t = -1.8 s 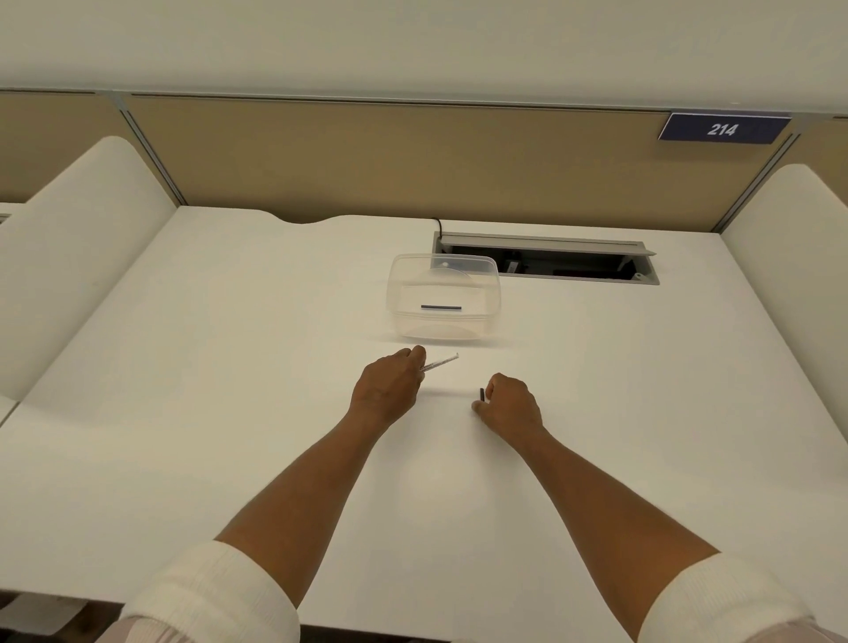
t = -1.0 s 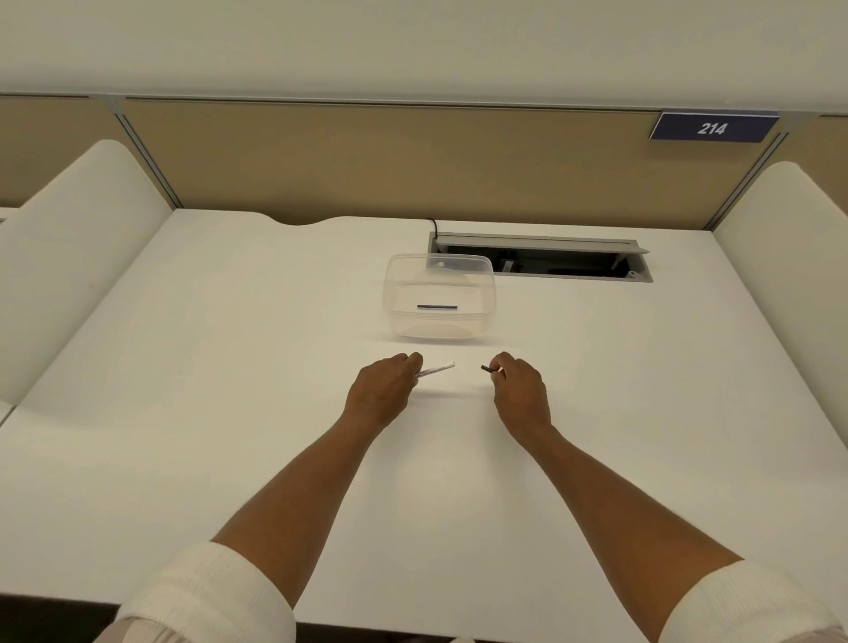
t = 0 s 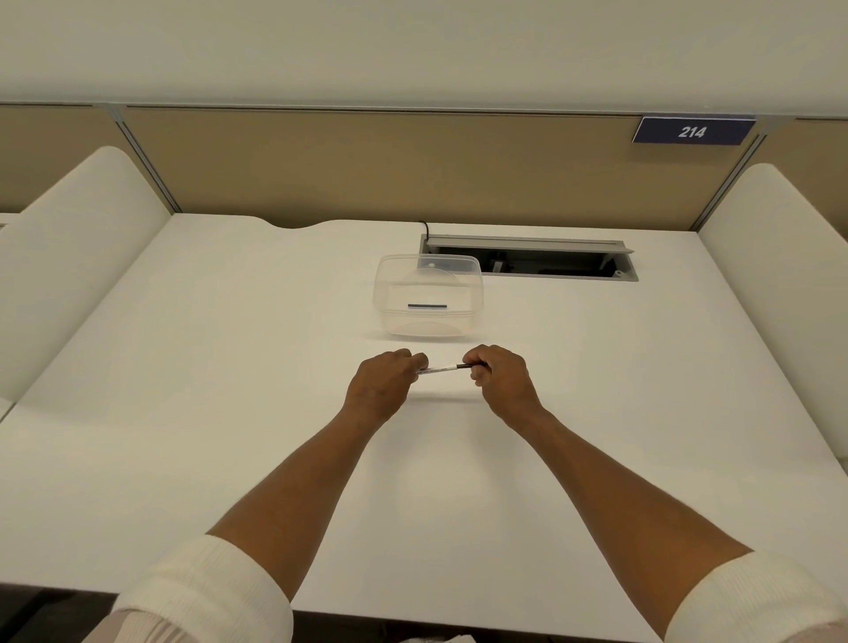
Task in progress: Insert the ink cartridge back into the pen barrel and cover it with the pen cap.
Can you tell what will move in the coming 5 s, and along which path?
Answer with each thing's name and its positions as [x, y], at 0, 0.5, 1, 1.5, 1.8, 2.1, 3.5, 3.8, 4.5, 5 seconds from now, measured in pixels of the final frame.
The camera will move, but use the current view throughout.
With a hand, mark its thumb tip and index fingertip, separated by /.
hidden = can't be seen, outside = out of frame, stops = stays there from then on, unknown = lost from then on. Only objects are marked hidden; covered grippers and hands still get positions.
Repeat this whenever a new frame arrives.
clear pen with black grip: [427, 371] [432, 375] [434, 376] [437, 372] [438, 375] [437, 371] [440, 371] [442, 372] [441, 369] [442, 364]
left hand: [408, 368]/[418, 367] [411, 369]/[421, 369] [417, 371]/[426, 369] [424, 370]/[430, 367] [425, 368]/[427, 371] [423, 365]/[422, 371] [428, 363]/[426, 367] stops
right hand: [482, 374]/[465, 368] [482, 376]/[466, 371] [479, 375]/[465, 371] [483, 371]/[475, 370] [480, 375]/[472, 375] [477, 372]/[469, 374] [479, 365]/[478, 381] [476, 364]/[478, 384] [471, 359]/[486, 386] [473, 363]/[479, 376]

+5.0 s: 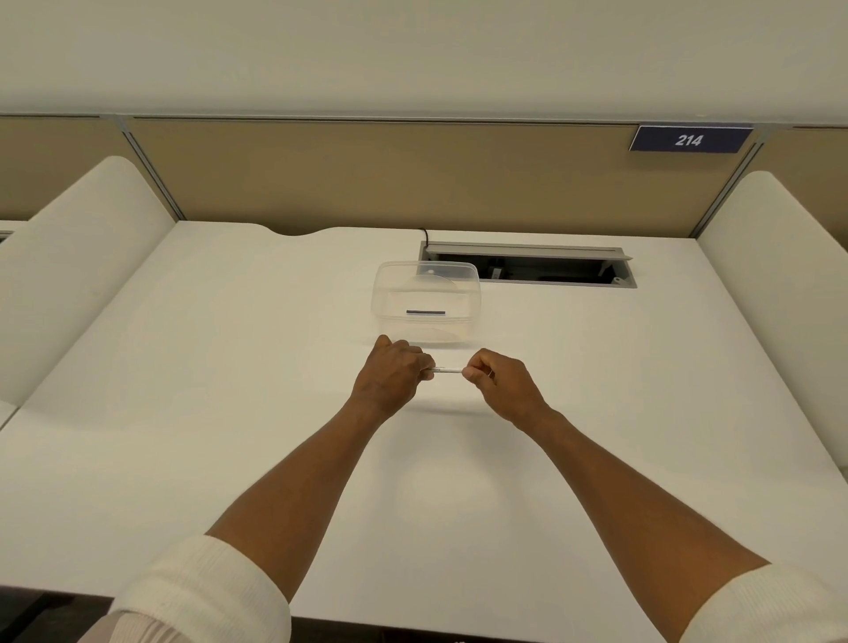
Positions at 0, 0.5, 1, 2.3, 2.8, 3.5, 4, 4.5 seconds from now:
left hand: [425, 365]/[425, 370] [425, 362]/[425, 368] [421, 365]/[424, 371] [426, 365]/[426, 371] [426, 367]/[427, 372] [418, 364]/[422, 367] [423, 365]/[426, 367] [434, 370]/[438, 360]
right hand: [469, 369]/[475, 382] [477, 348]/[479, 385] [475, 360]/[479, 389] [476, 358]/[479, 391] [471, 364]/[481, 387] [463, 367]/[473, 383] [465, 364]/[475, 398] [463, 379]/[460, 389]

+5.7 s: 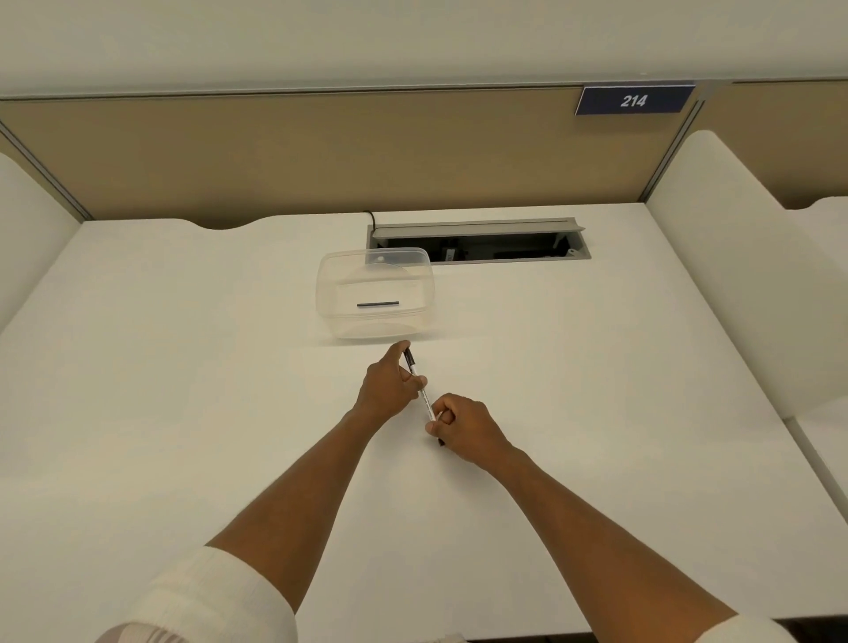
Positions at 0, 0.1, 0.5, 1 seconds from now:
left hand: [424, 380]/[409, 347] [428, 383]/[414, 348] [432, 392]/[424, 352] [430, 395]/[429, 371]

